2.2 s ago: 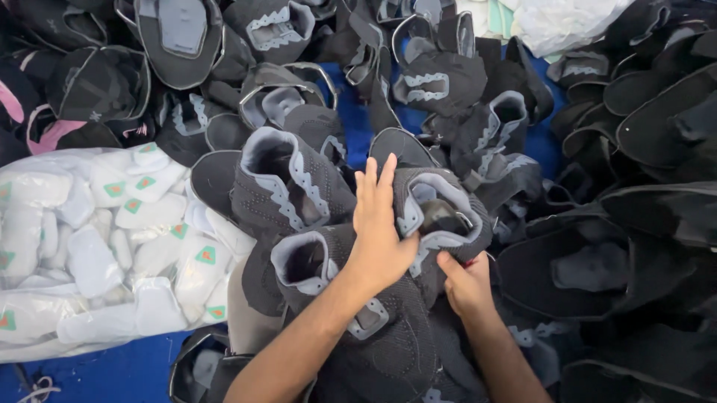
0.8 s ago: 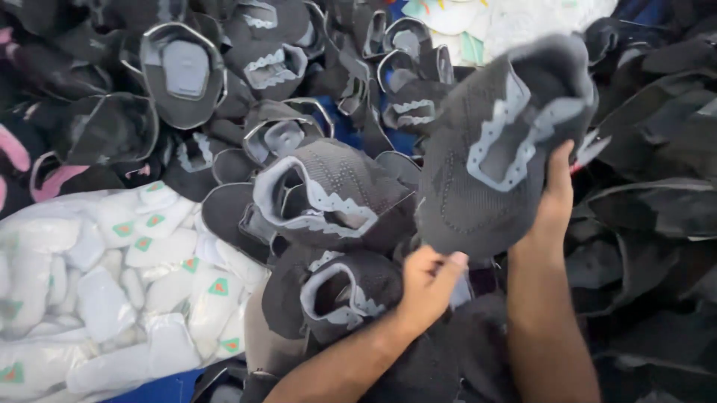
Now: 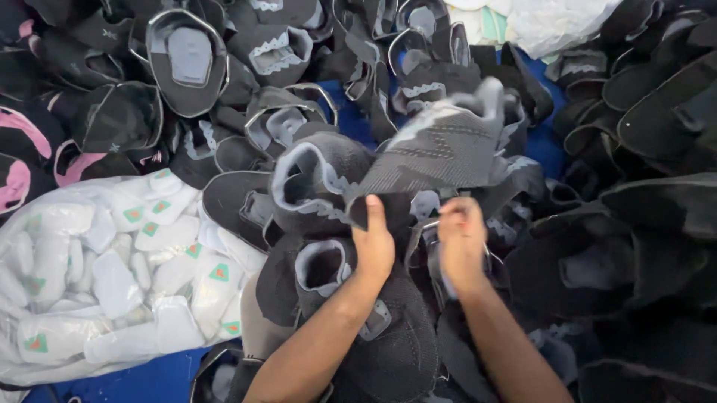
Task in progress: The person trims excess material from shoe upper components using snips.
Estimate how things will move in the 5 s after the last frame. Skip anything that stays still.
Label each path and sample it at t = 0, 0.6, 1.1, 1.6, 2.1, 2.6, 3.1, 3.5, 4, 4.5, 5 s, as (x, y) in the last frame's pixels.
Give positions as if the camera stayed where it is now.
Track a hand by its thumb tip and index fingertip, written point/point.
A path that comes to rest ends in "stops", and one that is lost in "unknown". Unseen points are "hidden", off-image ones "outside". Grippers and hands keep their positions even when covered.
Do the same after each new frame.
black knit shoe upper with grey trim: (431, 157) (351, 129) (366, 181) (394, 177) (377, 182) (369, 182) (560, 165) (400, 177) (421, 203) (384, 173) (408, 179)
red-handled thread snips: (489, 200) (409, 198) (414, 224) (439, 219) (462, 213) (484, 208) (578, 248) (475, 233) (488, 226) (443, 221) (427, 226)
left hand: (376, 199)/(384, 191) (352, 209)/(350, 190) (363, 212)/(366, 193) (414, 238)/(418, 218) (404, 235)/(410, 212) (409, 236)/(413, 214) (440, 250)/(418, 185) (379, 202)/(400, 193) (387, 204)/(395, 191) (370, 205)/(365, 187) (388, 211)/(390, 203)
right hand: (456, 212)/(448, 209) (399, 206)/(408, 195) (405, 220)/(407, 212) (397, 227)/(402, 201) (408, 226)/(407, 213) (466, 218)/(448, 216) (519, 221)/(540, 203) (440, 230)/(432, 218) (451, 220)/(456, 200) (445, 230)/(443, 233) (419, 232)/(431, 231)

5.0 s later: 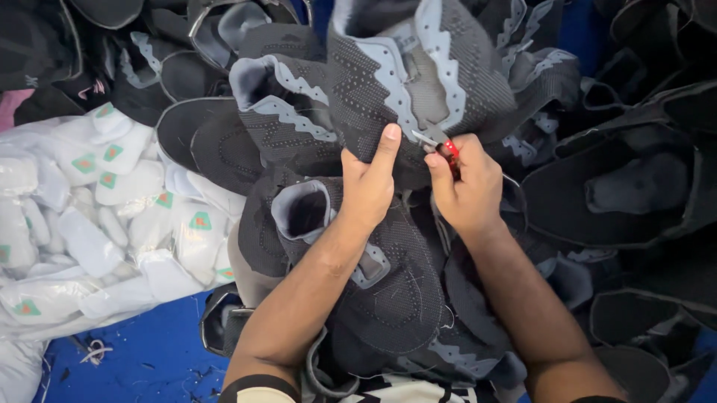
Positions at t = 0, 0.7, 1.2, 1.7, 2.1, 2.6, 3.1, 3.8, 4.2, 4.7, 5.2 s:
black knit shoe upper with grey trim: (414, 84) (403, 90) (407, 98) (457, 113) (398, 112) (362, 117) (385, 116) (390, 97) (400, 86) (426, 114) (396, 125)
red-handled thread snips: (440, 146) (438, 146) (524, 137) (559, 170) (422, 212) (445, 149) (433, 153) (420, 163) (441, 178) (533, 150) (467, 165)
left hand: (390, 130)/(393, 119) (380, 130)/(384, 116) (376, 126)/(381, 107) (408, 146)/(401, 119) (354, 155)/(404, 121) (343, 134)/(349, 113) (371, 137)/(370, 115) (371, 139)/(372, 118) (376, 134)/(378, 115) (365, 124)/(392, 108) (360, 123)/(367, 109)
right hand: (430, 154)/(445, 151) (428, 152)/(442, 153) (535, 147)/(500, 138) (498, 161)/(503, 131) (399, 246)/(379, 188) (436, 157)/(448, 156) (423, 158)/(436, 162) (412, 169)/(426, 170) (437, 167)/(452, 145) (490, 140)/(494, 145) (460, 158)/(479, 154)

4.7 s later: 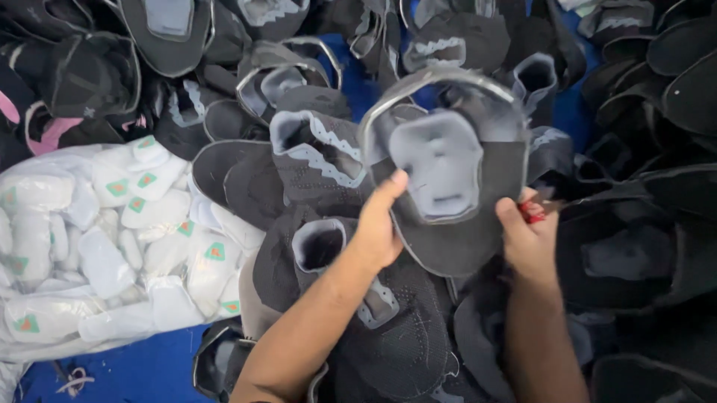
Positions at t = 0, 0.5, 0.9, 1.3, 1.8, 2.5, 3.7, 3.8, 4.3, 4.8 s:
black knit shoe upper with grey trim: (446, 170) (420, 177) (435, 175) (427, 177) (434, 174) (442, 183) (432, 186) (437, 183) (452, 178) (414, 179)
red-handled thread snips: (538, 209) (480, 216) (452, 206) (453, 205) (453, 210) (470, 204) (457, 211) (454, 210) (450, 227) (469, 236)
left hand: (395, 173)/(418, 163) (390, 172)/(395, 162) (405, 182)/(412, 176) (392, 179)/(399, 168) (400, 182)/(408, 177) (412, 195)/(418, 190) (400, 182)/(407, 173) (405, 187)/(414, 181) (414, 196)/(420, 191) (373, 179)/(384, 166)
right hand: (500, 197)/(504, 202) (474, 210)/(491, 208) (440, 212)/(459, 210) (443, 212)/(460, 213) (440, 215)/(459, 218) (456, 208)/(472, 213) (445, 217)/(462, 220) (443, 216)/(461, 218) (452, 218)/(464, 205) (479, 214)/(481, 210)

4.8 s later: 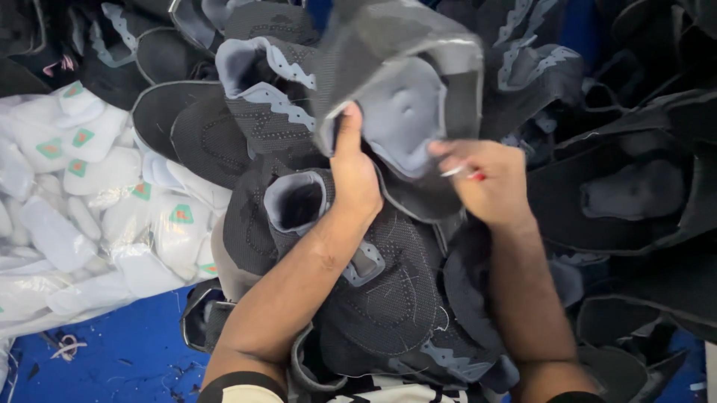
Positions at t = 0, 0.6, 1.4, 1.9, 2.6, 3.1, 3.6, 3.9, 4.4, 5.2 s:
black knit shoe upper with grey trim: (403, 106) (433, 98) (390, 88) (364, 81) (371, 83) (372, 84) (381, 86) (392, 86) (376, 82) (348, 75)
red-handled thread snips: (467, 172) (518, 150) (535, 143) (513, 140) (487, 137) (455, 146) (448, 151) (456, 146) (468, 140) (456, 147)
left hand: (351, 109)/(365, 91) (372, 127)/(420, 90) (424, 141)/(402, 93) (410, 138)/(389, 77) (400, 140)/(390, 79) (405, 122)/(395, 77) (394, 115)/(394, 87) (407, 120)/(409, 89) (411, 119)/(405, 87) (383, 111)/(377, 76)
right hand: (481, 146)/(483, 140) (484, 143)/(482, 132) (524, 151)/(520, 113) (496, 154)/(496, 139) (495, 144)/(489, 151) (437, 152)/(456, 151) (435, 158)/(457, 160) (445, 155)/(462, 161) (450, 147)/(474, 142) (449, 152)/(465, 152)

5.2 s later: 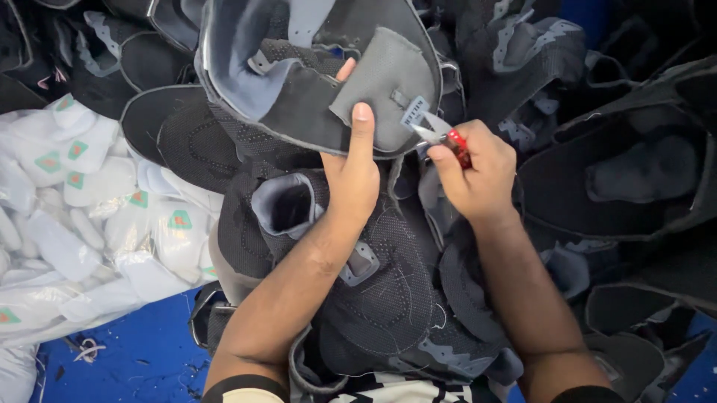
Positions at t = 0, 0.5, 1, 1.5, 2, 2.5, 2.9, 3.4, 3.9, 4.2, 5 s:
black knit shoe upper with grey trim: (323, 69) (360, 75) (365, 75) (409, 71) (425, 67) (411, 75) (444, 65) (425, 76) (395, 66) (418, 70) (380, 90)
red-handled thread snips: (445, 137) (447, 131) (536, 123) (531, 116) (538, 117) (524, 122) (546, 143) (433, 202) (499, 129) (503, 142) (513, 144)
left hand: (361, 105)/(354, 68) (398, 124)/(383, 78) (405, 128)/(391, 81) (422, 137)/(419, 100) (398, 151)/(389, 107) (399, 123)/(382, 89) (404, 133)/(377, 79) (321, 136)/(386, 126) (361, 136)/(397, 115) (381, 155)/(401, 113) (261, 90)/(302, 84)
right hand: (436, 143)/(454, 141) (439, 141)/(451, 145) (485, 141)/(497, 119) (493, 116)/(491, 103) (511, 109)/(504, 111) (494, 116)/(491, 132) (494, 128)/(502, 120) (398, 209)/(396, 160) (457, 139)/(481, 108) (479, 134)/(478, 127) (467, 140)/(469, 127)

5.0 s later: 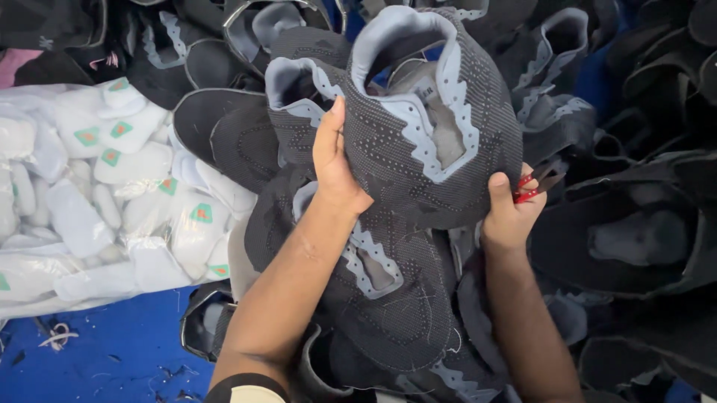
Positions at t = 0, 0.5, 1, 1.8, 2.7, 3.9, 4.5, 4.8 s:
black knit shoe upper with grey trim: (431, 121) (435, 120) (448, 154) (446, 124) (378, 66) hidden hidden hidden
red-handled thread snips: (534, 186) (523, 191) (488, 192) (569, 176) (524, 166) (573, 156) (583, 178) (545, 160)
left hand: (335, 102)/(372, 103) (352, 121)/(392, 75) (424, 138)/(434, 124) (427, 148)/(419, 100) (391, 124)/(392, 105) (491, 12)/outside (388, 98)/(376, 79) (395, 99)/(381, 79)
right hand: (496, 176)/(496, 167) (484, 178)/(493, 166) (474, 195)/(490, 191) (583, 185)/(549, 183) (522, 176)/(514, 174) (591, 164)/(557, 159) (576, 175)/(544, 186) (529, 133)/(501, 149)

